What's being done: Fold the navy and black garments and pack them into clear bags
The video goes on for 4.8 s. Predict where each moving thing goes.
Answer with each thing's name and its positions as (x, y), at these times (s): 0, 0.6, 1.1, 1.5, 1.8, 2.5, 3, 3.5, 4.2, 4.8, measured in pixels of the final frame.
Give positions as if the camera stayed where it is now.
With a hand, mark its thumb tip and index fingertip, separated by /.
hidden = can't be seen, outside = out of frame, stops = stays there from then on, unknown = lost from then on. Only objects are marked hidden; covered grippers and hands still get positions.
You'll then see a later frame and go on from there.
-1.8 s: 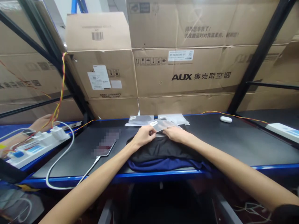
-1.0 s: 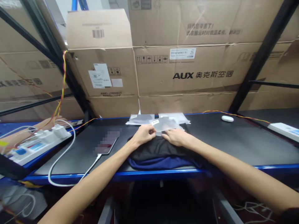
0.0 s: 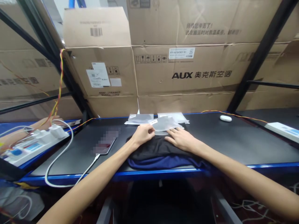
clear bag holding a dark garment: (165, 125) (165, 125) (164, 127) (167, 127) (169, 127) (165, 125) (165, 125) (168, 128) (170, 128) (144, 115)
left hand: (153, 133)/(155, 133) (154, 133)/(156, 134) (146, 131)/(153, 130) (161, 134)/(162, 134) (162, 131)/(165, 133) (169, 136)/(172, 137) (173, 138)/(172, 138) (156, 132)/(153, 134) (159, 132)/(167, 126) (141, 121)/(143, 115)
right hand: (165, 137)/(165, 131) (165, 141)/(165, 131) (181, 134)/(174, 130) (179, 138)/(172, 137) (179, 139)/(173, 138) (178, 138)/(173, 139) (179, 139)/(172, 139) (181, 139)/(176, 140) (183, 138)/(176, 137) (177, 140)/(173, 137)

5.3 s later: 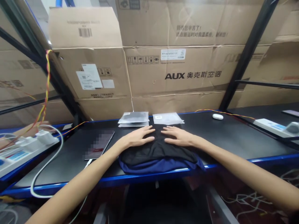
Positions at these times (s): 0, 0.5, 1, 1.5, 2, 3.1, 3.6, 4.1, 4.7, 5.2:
black garment: (157, 146) (157, 147) (156, 146) (158, 145) (158, 145) (157, 152) (155, 148) (154, 143) (149, 144) (146, 144)
left hand: (153, 139)/(155, 130) (152, 141)/(153, 130) (149, 128)/(152, 127) (148, 131)/(153, 125) (148, 128)/(150, 127) (146, 152)/(150, 145) (136, 159)/(139, 158) (139, 137)/(138, 137) (131, 143)/(116, 151) (134, 136)/(132, 137)
right hand: (165, 142)/(160, 132) (164, 145)/(158, 133) (166, 132)/(162, 132) (173, 127)/(171, 128) (172, 125)/(170, 125) (178, 147)/(172, 141) (185, 159)/(179, 157) (176, 135)/(177, 135) (167, 141)/(165, 139) (158, 154)/(152, 144)

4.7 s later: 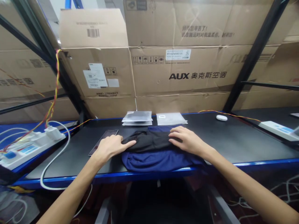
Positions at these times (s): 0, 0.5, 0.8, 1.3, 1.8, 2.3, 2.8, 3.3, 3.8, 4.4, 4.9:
black garment: (154, 141) (153, 141) (165, 140) (171, 140) (166, 139) (176, 139) (181, 138) (173, 139) stops
left hand: (134, 141)/(120, 148) (138, 134)/(136, 135) (159, 131)/(157, 130) (170, 142)/(168, 144) (155, 141)/(146, 141) (165, 131)/(164, 125) (189, 152)/(186, 134) (151, 145)/(152, 134) (157, 134)/(159, 127) (164, 125)/(165, 125) (163, 121)/(163, 120)
right hand: (171, 140)/(168, 138) (161, 153)/(155, 143) (175, 140)/(171, 135) (178, 141)/(173, 136) (178, 141)/(173, 136) (192, 140)/(187, 133) (193, 139)/(188, 135) (175, 144)/(169, 133) (176, 144)/(169, 136) stops

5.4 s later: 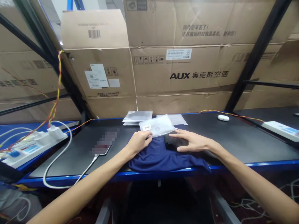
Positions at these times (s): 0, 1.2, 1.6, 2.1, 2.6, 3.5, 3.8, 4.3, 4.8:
black garment: (174, 142) (175, 137) (164, 140) (164, 140) (162, 137) (160, 131) (160, 133) (161, 127) (162, 127)
left hand: (151, 136)/(152, 137) (151, 137)/(153, 131) (154, 138)/(159, 132) (150, 136)/(155, 135) (153, 136)/(158, 134) (153, 137)/(155, 136) (152, 136)/(153, 135) (152, 137)/(154, 136) (151, 138)/(153, 138)
right hand: (178, 152)/(170, 135) (180, 141)/(173, 137) (171, 147)/(161, 140) (170, 153)/(160, 139) unknown

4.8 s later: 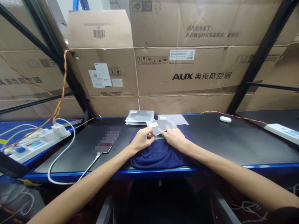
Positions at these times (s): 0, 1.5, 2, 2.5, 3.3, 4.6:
clear bag with white label: (163, 126) (162, 128) (163, 128) (164, 128) (165, 131) (145, 110)
left hand: (153, 137)/(155, 137) (146, 133)/(154, 128) (173, 143)/(171, 140) (173, 141)/(172, 141) (153, 138)/(153, 136) (139, 114)/(143, 108)
right hand: (166, 134)/(159, 130) (178, 137)/(171, 135) unknown

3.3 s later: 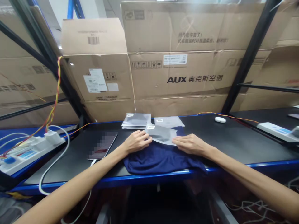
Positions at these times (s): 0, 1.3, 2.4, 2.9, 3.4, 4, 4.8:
clear bag with white label: (161, 134) (141, 113) (137, 116) stops
left hand: (150, 142)/(150, 139) (135, 118)/(140, 112) (152, 148)/(156, 135) (153, 148)/(156, 135) (151, 136)/(153, 132) (150, 136)/(151, 134) (149, 144)/(149, 143)
right hand: (178, 145)/(171, 143) (178, 144)/(172, 140) (165, 150)/(160, 136) (165, 149)/(160, 137) (167, 139)/(163, 135) (174, 133)/(171, 129) (177, 141)/(170, 139)

